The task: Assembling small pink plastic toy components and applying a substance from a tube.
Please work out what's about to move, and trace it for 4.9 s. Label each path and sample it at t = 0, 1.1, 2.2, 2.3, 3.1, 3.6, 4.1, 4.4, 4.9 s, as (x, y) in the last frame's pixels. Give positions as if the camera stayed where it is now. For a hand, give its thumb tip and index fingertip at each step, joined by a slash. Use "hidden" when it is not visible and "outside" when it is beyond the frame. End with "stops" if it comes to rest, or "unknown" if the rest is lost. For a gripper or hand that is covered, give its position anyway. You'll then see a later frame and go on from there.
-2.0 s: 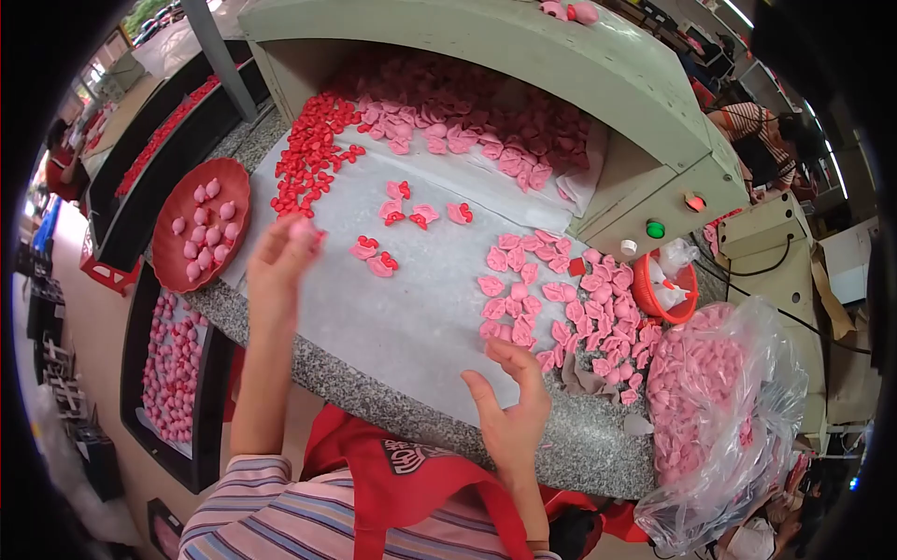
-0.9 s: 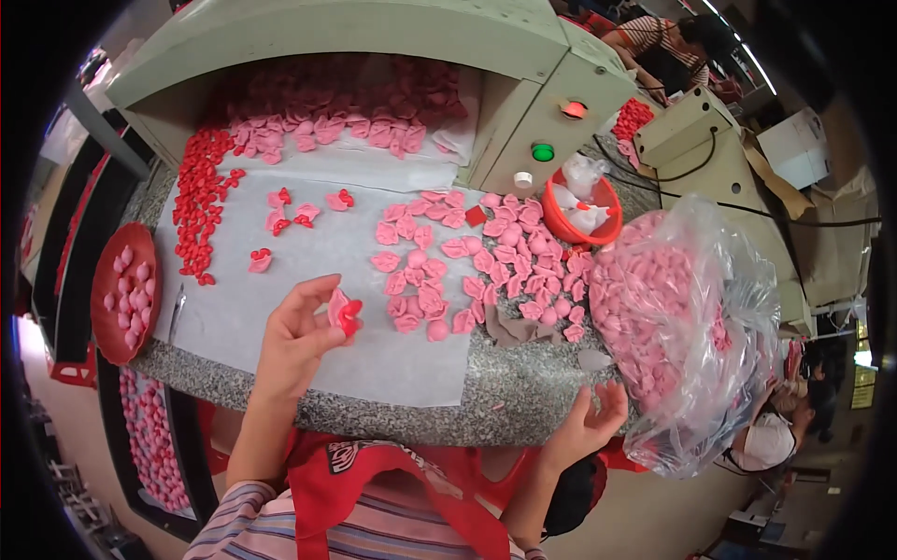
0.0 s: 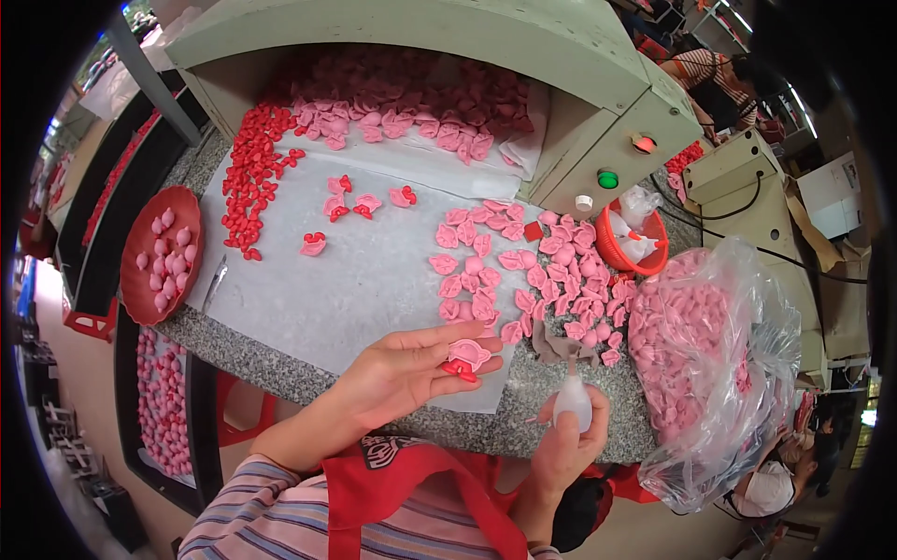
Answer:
pink toy shell with red feet: (465, 358) (441, 352) (464, 361) (466, 362) (490, 357) (508, 356) (496, 349) (488, 347) (475, 343)
translucent glue squeeze bottle: (572, 403) (497, 449) (504, 450) (504, 449) (520, 443) (525, 440) (529, 437) (526, 436) (516, 438)
left hand: (451, 342)/(484, 327) (424, 343)/(456, 326) unknown
right hand: (564, 411)/(578, 387) (462, 430)/(487, 407) (479, 432)/(500, 412) (480, 432)/(501, 412) (515, 421)/(540, 400) unknown

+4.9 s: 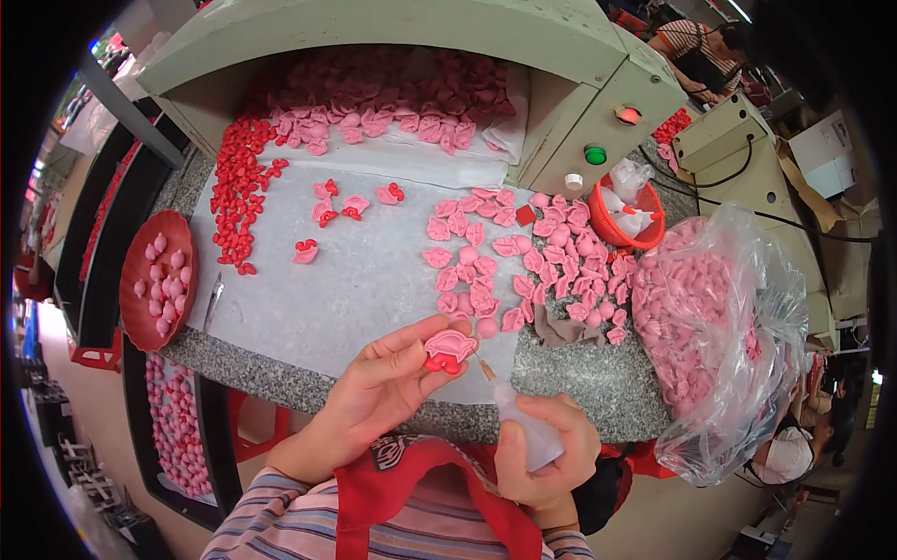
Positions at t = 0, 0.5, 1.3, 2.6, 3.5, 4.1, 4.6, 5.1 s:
pink toy shell with red feet: (452, 349) (442, 346) hidden hidden hidden (442, 357) (444, 357) (472, 332)
translucent glue squeeze bottle: (522, 432) (514, 435) (513, 437) (508, 450) (508, 448) (505, 446) (502, 445) (613, 368)

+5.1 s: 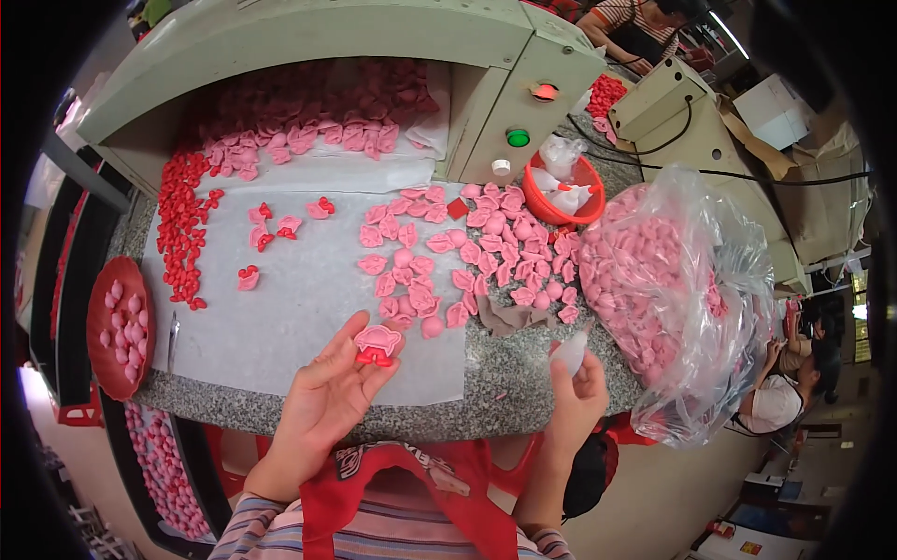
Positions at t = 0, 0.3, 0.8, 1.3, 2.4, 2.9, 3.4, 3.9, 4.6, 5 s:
pink toy shell with red feet: (377, 344) (395, 346) (373, 371) (403, 385) (399, 372) (400, 377) (373, 375) (360, 381) (367, 384) (357, 377)
translucent glue squeeze bottle: (569, 354) (588, 346) stops
plain pink half shell: (432, 326) (432, 326) (435, 332) (455, 357) (471, 359) (469, 358) (469, 366) (455, 375) (436, 392) (432, 394)
left hand: (347, 341)/(366, 314) (362, 335)/(392, 325) (348, 356)/(380, 354) (378, 374)/(405, 361) (368, 357)/(398, 357) (369, 364)/(399, 356) (342, 367)/(373, 352) (327, 369)/(362, 357) (344, 381)/(364, 361) (339, 378)/(359, 361)
right hand: (557, 361)/(569, 345) (584, 356)/(601, 349) (438, 349)/(441, 332) (457, 364)/(463, 350) (473, 367)/(455, 343) (475, 361)/(454, 341) (434, 373)/(448, 356) (439, 387)/(431, 369) (383, 405)/(391, 380) (365, 400)/(376, 376)

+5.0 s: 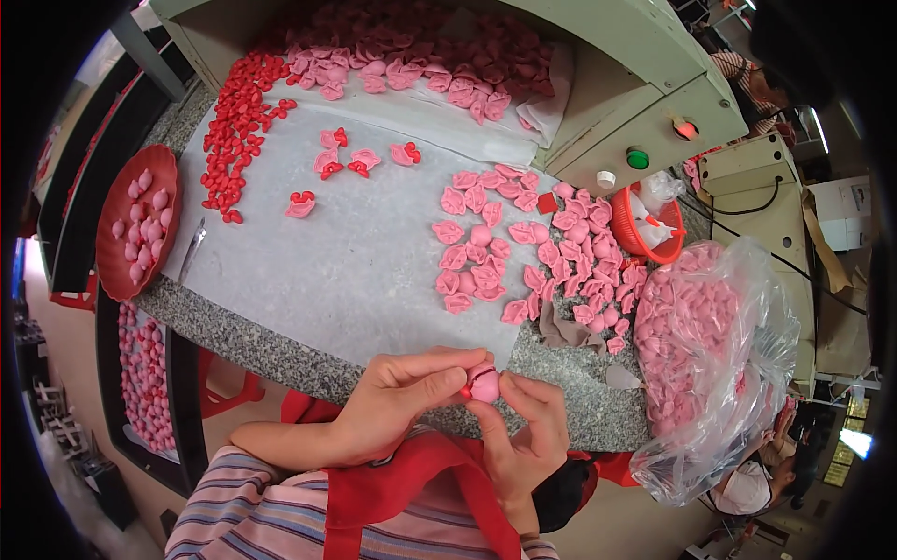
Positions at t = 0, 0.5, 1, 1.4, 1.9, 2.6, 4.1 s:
pink toy shell with red feet: (476, 377) (469, 384) (475, 388) (480, 388) (491, 391) (512, 391) (533, 425)
plain pink half shell: (485, 388) (479, 390) (481, 393) (484, 392) (494, 396) (516, 394) (534, 429)
left hand: (453, 373)/(479, 355) (449, 382)/(475, 362) (450, 395)/(479, 372) (454, 399)/(482, 371) (466, 406)/(496, 372) (479, 402)/(518, 376) (509, 430)/(528, 415)
right hand: (471, 403)/(504, 381) (463, 406)/(497, 384) (463, 407)/(496, 390) (468, 403)/(496, 393) (474, 407)/(507, 401) (487, 404)/(531, 400) (499, 450)/(551, 411)

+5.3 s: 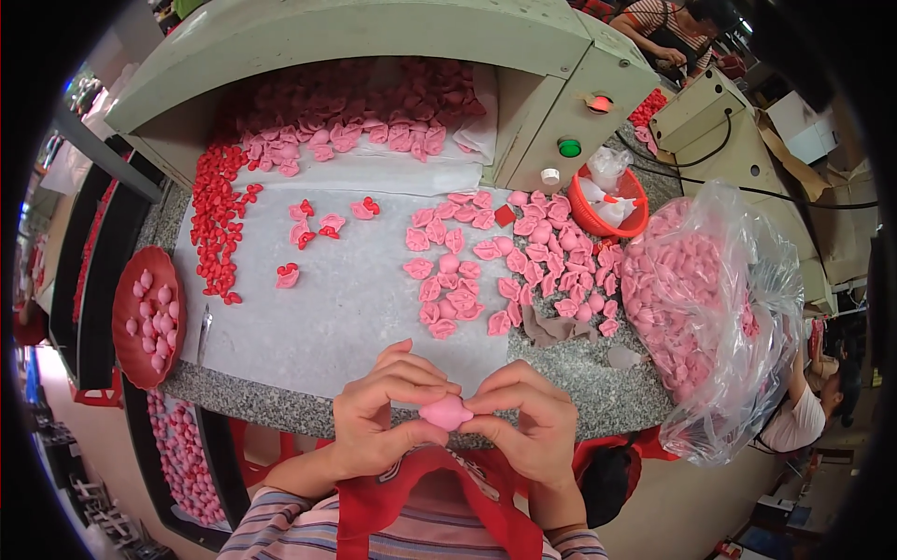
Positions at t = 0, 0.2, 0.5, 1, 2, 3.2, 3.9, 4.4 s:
pink toy shell with red feet: (446, 413) (446, 412) (452, 413) (456, 389) (430, 399) (420, 411) (424, 396) (421, 397)
plain pink half shell: (446, 412) (446, 410) (452, 413) (446, 391) (421, 400) (412, 413) (422, 405) (419, 404)
left hand: (448, 441)/(441, 401) (448, 438)/(441, 399) (454, 439)/(455, 392) (456, 409)/(468, 369) (427, 424)/(440, 390) (424, 439)/(433, 403) (413, 414)/(435, 394) (409, 417)/(434, 399)
right hand: (461, 427)/(472, 404) (462, 424)/(473, 405) (467, 419)/(479, 406) (458, 421)/(486, 392) (434, 417)/(452, 397) (434, 426)/(440, 407) (436, 419)/(454, 407) (436, 417)/(451, 408)

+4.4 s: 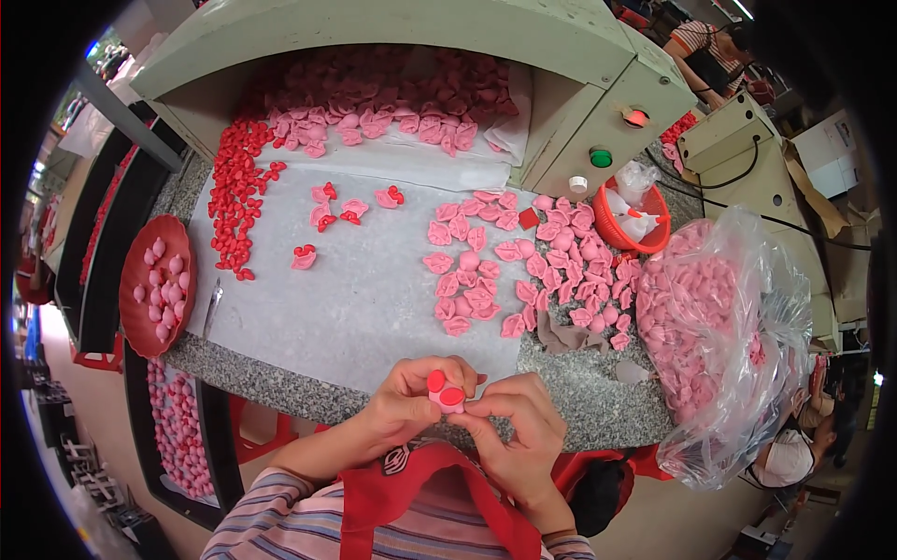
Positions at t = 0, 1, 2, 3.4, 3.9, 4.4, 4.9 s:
pink toy shell with red feet: (446, 392) (432, 405) (402, 410) (392, 425) (402, 401) stops
plain pink half shell: (443, 399) (424, 407) (396, 411) (392, 419) (403, 394) stops
left hand: (432, 412)/(457, 395) (429, 440)/(439, 390) (404, 434)/(403, 400) (378, 418)/(402, 398) (395, 396)/(414, 380) (392, 392)/(407, 382) (398, 393)/(412, 389)
right hand: (457, 414)/(476, 406) (441, 420)/(452, 399) (414, 414)/(420, 400) (401, 432)/(389, 387) (411, 406)/(401, 369) (409, 402)/(397, 364) (415, 405)/(405, 370)

